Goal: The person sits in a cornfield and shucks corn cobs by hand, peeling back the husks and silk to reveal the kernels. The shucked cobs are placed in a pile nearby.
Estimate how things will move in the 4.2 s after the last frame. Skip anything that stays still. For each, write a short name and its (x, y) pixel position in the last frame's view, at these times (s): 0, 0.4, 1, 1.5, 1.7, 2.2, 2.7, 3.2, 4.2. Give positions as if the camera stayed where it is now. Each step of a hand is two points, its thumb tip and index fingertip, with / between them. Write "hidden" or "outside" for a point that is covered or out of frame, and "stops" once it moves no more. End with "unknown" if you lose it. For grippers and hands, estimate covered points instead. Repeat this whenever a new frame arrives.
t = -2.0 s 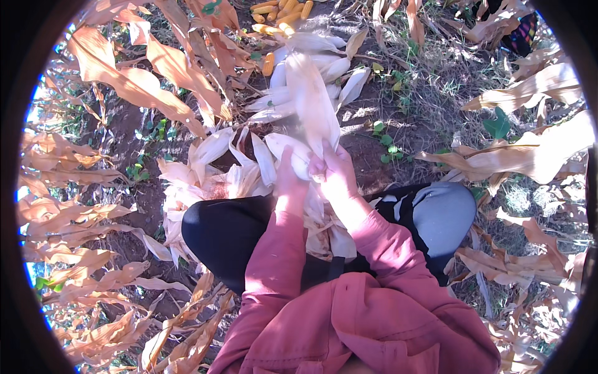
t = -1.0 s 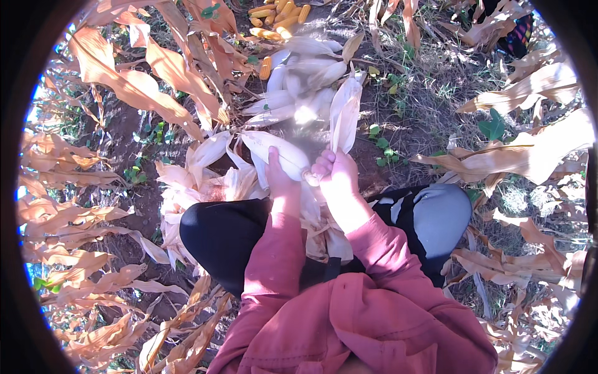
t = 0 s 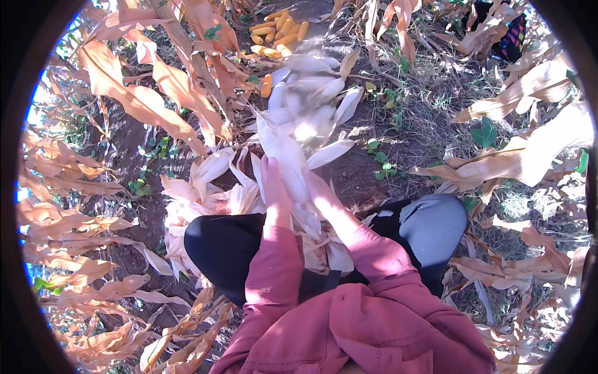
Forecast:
large ear of corn: (285, 159) (287, 158) (291, 157) (307, 164) (315, 163) (331, 162) (345, 166) (331, 162) (331, 159)
pale corn husk: hidden hidden hidden hidden hidden (300, 165) (286, 160) (315, 170) (271, 149)
left hand: (271, 159)/(271, 149) (274, 159)/(284, 155) (274, 165)/(288, 169) (294, 165)/(300, 172) (301, 169)/(308, 175) (285, 170)/(296, 167) (314, 182)/(308, 165) (314, 187)/(317, 187) (287, 170)/(292, 176)
right hand: (304, 169)/(294, 174) (306, 175)/(299, 176) (309, 177)/(302, 180) (323, 159)/(310, 161) (322, 155)/(316, 156) (343, 147)/(332, 148) (372, 153)/(360, 155) (330, 158)/(318, 156) (342, 147)/(336, 148)

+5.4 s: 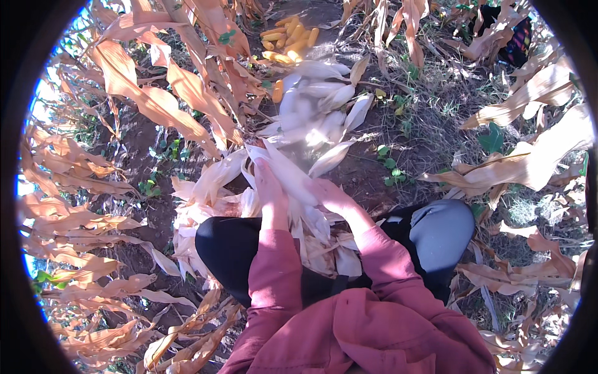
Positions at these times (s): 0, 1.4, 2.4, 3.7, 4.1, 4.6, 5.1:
large ear of corn: (288, 176) (320, 171) (330, 178) (301, 192) (301, 192) (302, 190) (293, 190)
left hand: (254, 161)/(267, 151) (303, 175)/(306, 176) (301, 176)/(306, 169) (276, 166)/(289, 163) (275, 168)/(283, 163) (278, 168)/(284, 162) (261, 171)/(278, 163)
right hand: (305, 181)/(302, 190) (324, 168)/(314, 170) (338, 165)/(329, 166) (301, 183)/(294, 181) (303, 181)/(301, 182) (309, 176)/(310, 176) (314, 171)/(314, 171)

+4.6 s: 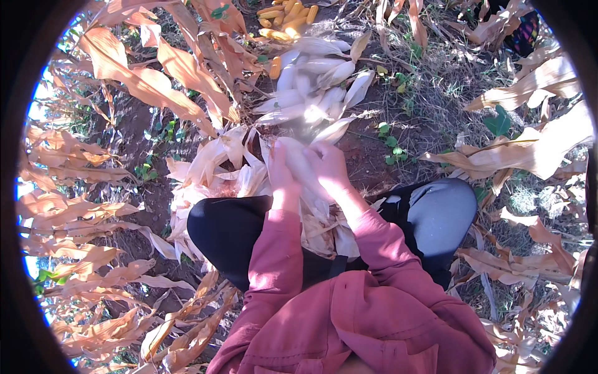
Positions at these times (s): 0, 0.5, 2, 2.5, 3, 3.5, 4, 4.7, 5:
large ear of corn: (300, 166) (291, 166) (331, 180) (293, 170) (293, 166) (296, 167) (331, 167) (341, 166) (330, 33)
left hand: (275, 143)/(281, 138) (257, 147)/(275, 139) (349, 186)/(334, 169) (253, 148)/(265, 148) (249, 144)/(264, 141) (254, 154)/(265, 147) (216, 155)/(222, 155) (249, 172)/(249, 164) (278, 186)/(270, 164)
right hand: (308, 152)/(309, 152) (312, 147)/(313, 147) (299, 198)/(302, 182) (320, 158)/(325, 152) (304, 172)/(297, 168) (308, 171)/(298, 169) (333, 163)/(327, 171) (335, 159)/(333, 168) (341, 30)/(335, 39)

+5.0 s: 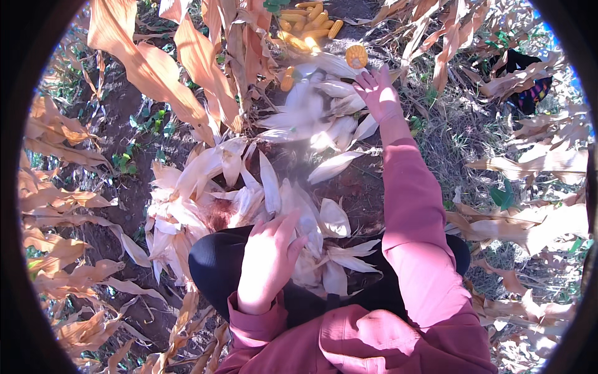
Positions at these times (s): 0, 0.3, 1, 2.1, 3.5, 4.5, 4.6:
large ear of corn: (356, 57) (329, 36) stops
ear of corn: hidden (326, 136) (293, 157) (309, 213) (327, 199) (343, 194) (344, 194)
left hand: (302, 239)/(296, 213) (309, 250)/(304, 215) (294, 237)/(280, 203) (284, 184)/(294, 182) (318, 196)/(322, 207) (337, 205)/(332, 195) (337, 204)/(334, 197)
right hand: (386, 67)/(371, 71) (317, 125)/(320, 124) (297, 161)/(296, 150) (337, 222)/(320, 226) (336, 193)/(317, 191) (354, 184)/(339, 179) (350, 186)/(337, 181)

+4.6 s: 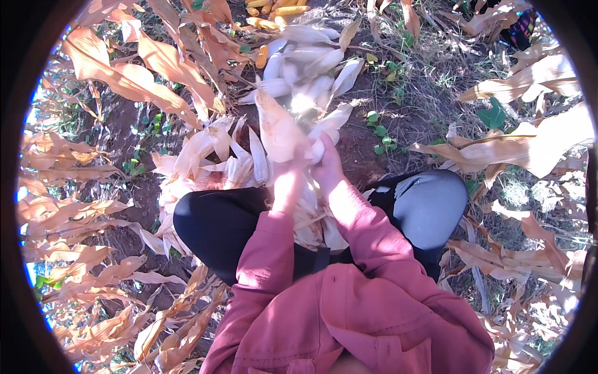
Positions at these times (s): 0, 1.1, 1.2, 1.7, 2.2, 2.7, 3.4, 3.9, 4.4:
ear of corn: (320, 145) (289, 160) (284, 164) (272, 153) (275, 150) (275, 152) (306, 144) (334, 147) (311, 146)
pale corn husk: hidden hidden hidden hidden hidden hidden hidden (277, 144) (264, 140)
left hand: (300, 149)/(300, 145) (262, 139)/(271, 139) (262, 140)/(271, 141) (242, 141)/(262, 132) (252, 144)/(263, 138) (257, 137)/(262, 129) (294, 152)/(294, 153) (289, 156)/(281, 144) (281, 147)/(286, 157)
right hand: (322, 135)/(310, 134) (293, 158)/(283, 150) (286, 160)/(276, 155) (293, 147)/(277, 161) (299, 148)/(281, 153) (295, 153)/(280, 154) (317, 133)/(304, 137) (360, 134)/(346, 132) (314, 134)/(306, 139)

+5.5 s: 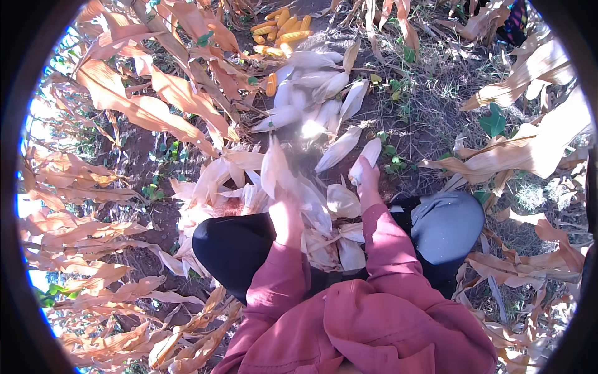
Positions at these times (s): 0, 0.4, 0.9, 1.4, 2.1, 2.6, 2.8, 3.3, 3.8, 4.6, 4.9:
ear of corn: (365, 161) (347, 164) (306, 170) (302, 191) (304, 184) (359, 168) (383, 162) (353, 171) (334, 176) (355, 175) (329, 106)
pale corn husk: (276, 169) (305, 172) hidden hidden hidden hidden hidden hidden hidden hidden hidden
long inner corn husk: hidden hidden hidden hidden hidden (296, 185) (311, 162) (282, 174) (270, 171) (235, 176) (219, 187)
left hand: (290, 188)/(297, 189) (310, 187)/(306, 182) (276, 165)/(290, 158) (257, 170)/(271, 167) (260, 182)/(266, 183) (228, 189)/(240, 192) (231, 185)/(239, 188) (302, 169)/(311, 166) (287, 171)/(303, 178) (265, 183)/(279, 202) (236, 188)/(244, 180)
right hand: (362, 158)/(365, 157) (339, 168)/(346, 162) (320, 173)/(305, 168) (316, 190)/(313, 199) (313, 187)/(310, 177) (384, 154)/(369, 154) (405, 154)/(392, 150) (371, 160)/(356, 161) (339, 168)/(325, 171) (346, 174)/(345, 176) (332, 103)/(333, 105)

